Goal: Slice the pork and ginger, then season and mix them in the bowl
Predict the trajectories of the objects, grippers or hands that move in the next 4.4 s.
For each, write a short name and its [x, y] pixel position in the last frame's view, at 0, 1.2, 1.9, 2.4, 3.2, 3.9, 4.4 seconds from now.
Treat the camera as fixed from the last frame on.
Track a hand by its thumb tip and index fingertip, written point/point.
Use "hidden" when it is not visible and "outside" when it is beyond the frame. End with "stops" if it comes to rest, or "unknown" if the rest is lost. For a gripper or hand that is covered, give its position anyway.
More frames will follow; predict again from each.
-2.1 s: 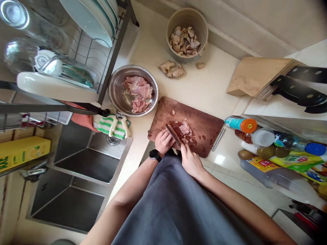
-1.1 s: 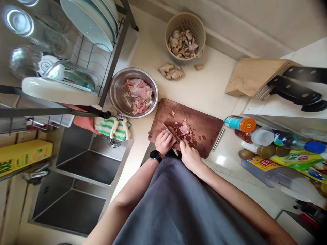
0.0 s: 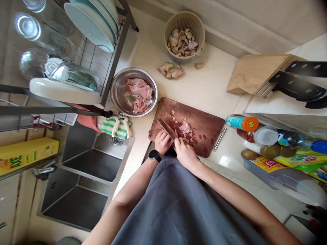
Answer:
steel cleaver with black handle: [167, 129] [182, 128] [172, 137] [173, 138] [175, 125] [167, 133] [163, 127]
right hand: [178, 145]/[175, 140] [189, 144]/[188, 140] [186, 155]/[181, 146] [184, 153]/[181, 145] [184, 141]/[182, 137] [179, 148]/[176, 142] [177, 144]/[174, 141]

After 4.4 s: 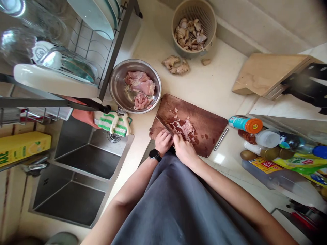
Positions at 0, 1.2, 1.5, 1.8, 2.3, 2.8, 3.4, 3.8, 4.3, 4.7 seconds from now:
steel cleaver with black handle: [165, 126] [169, 133] [162, 125] [180, 130] [172, 137] [172, 136] [169, 136] [164, 132] [164, 126] [175, 138]
right hand: [179, 144]/[176, 140] [182, 148]/[178, 142] [176, 141]/[173, 138] [190, 147]/[187, 139] [184, 153]/[180, 145] [182, 150]/[179, 143] [184, 153]/[179, 144] [176, 146]/[174, 140] [177, 142]/[173, 138] [184, 152]/[179, 144]

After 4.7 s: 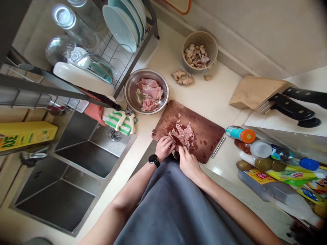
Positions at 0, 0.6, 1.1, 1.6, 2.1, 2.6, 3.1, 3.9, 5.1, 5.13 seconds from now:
steel cleaver with black handle: [176, 140] [162, 126] [171, 127] [172, 142] [172, 140] [173, 133] [163, 130] [173, 140] stops
right hand: [183, 155]/[179, 146] [174, 143]/[171, 140] [179, 143]/[177, 137] [185, 160]/[180, 151] [183, 155]/[179, 148] [182, 149]/[179, 141] [174, 146]/[171, 140] [183, 156]/[178, 147] [183, 158]/[178, 149] [183, 159]/[178, 150]

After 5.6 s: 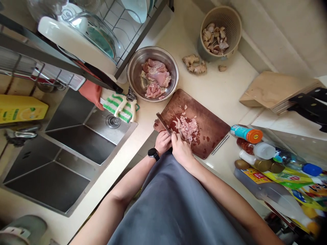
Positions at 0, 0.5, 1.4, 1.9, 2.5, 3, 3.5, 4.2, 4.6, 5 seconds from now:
steel cleaver with black handle: [164, 123] [184, 122] [185, 139] [183, 146] [200, 132] [197, 123] [193, 123] [198, 138] [188, 122] [185, 108]
pile of sliced pork: [188, 128] [187, 127] [192, 128] [193, 127] [189, 132] [189, 132] [189, 132] [189, 131] [185, 123] [179, 109]
left hand: [175, 139]/[175, 138] [177, 136]/[180, 134] [190, 140]/[195, 142] [193, 142]/[197, 147] [174, 119]/[179, 116] [170, 122]/[175, 118] [173, 127]/[174, 121] [193, 130]/[194, 121] [192, 125]/[191, 118] [185, 104]/[186, 100]
right hand: [177, 142]/[173, 134] [193, 142]/[190, 134] [195, 152]/[192, 150] [193, 155]/[191, 153] [216, 150]/[211, 143] [212, 140]/[206, 133] [210, 139]/[203, 134] [194, 150]/[189, 151] [182, 138]/[180, 142] [178, 129]/[177, 136]

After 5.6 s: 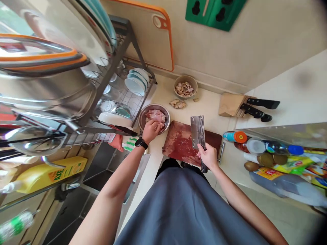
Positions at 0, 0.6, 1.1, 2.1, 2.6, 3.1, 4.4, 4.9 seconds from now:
steel cleaver with black handle: [198, 133] [207, 150] [205, 149] [206, 144] stops
raw pork piece: [157, 116] [157, 116] [157, 117] [157, 111] [184, 138] [196, 149] hidden [181, 154]
left hand: [161, 125]/[162, 124] [162, 132]/[165, 132] [155, 116]/[154, 116] [155, 108]/[154, 111] [186, 138]/[184, 140] [187, 151]/[185, 151] [142, 166]/[145, 168] outside/[62, 241]
right hand: [198, 144]/[199, 150] [207, 160]/[208, 166] [206, 160]/[205, 166] [200, 150]/[201, 143] [188, 129]/[180, 131] [198, 138]/[195, 143] unknown

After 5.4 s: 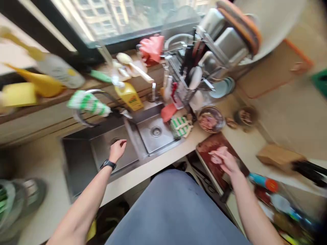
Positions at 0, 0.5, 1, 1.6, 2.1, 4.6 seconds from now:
steel cleaver with black handle: [228, 176] [228, 176] [228, 176] [228, 176] [228, 176] [235, 172]
raw pork piece: [218, 156] [225, 153] [232, 160] [235, 169] [249, 176] [227, 163]
left hand: [128, 143]/[130, 142] [219, 151]/[215, 150] [222, 151]/[220, 154] [237, 174]/[229, 161] [250, 183]/[241, 168] [230, 161]/[232, 159]
right hand: [216, 154]/[221, 156] [232, 149]/[227, 148] [239, 165]/[235, 163] [238, 174]/[236, 167] [260, 176]/[248, 171] [237, 189]/[239, 187]

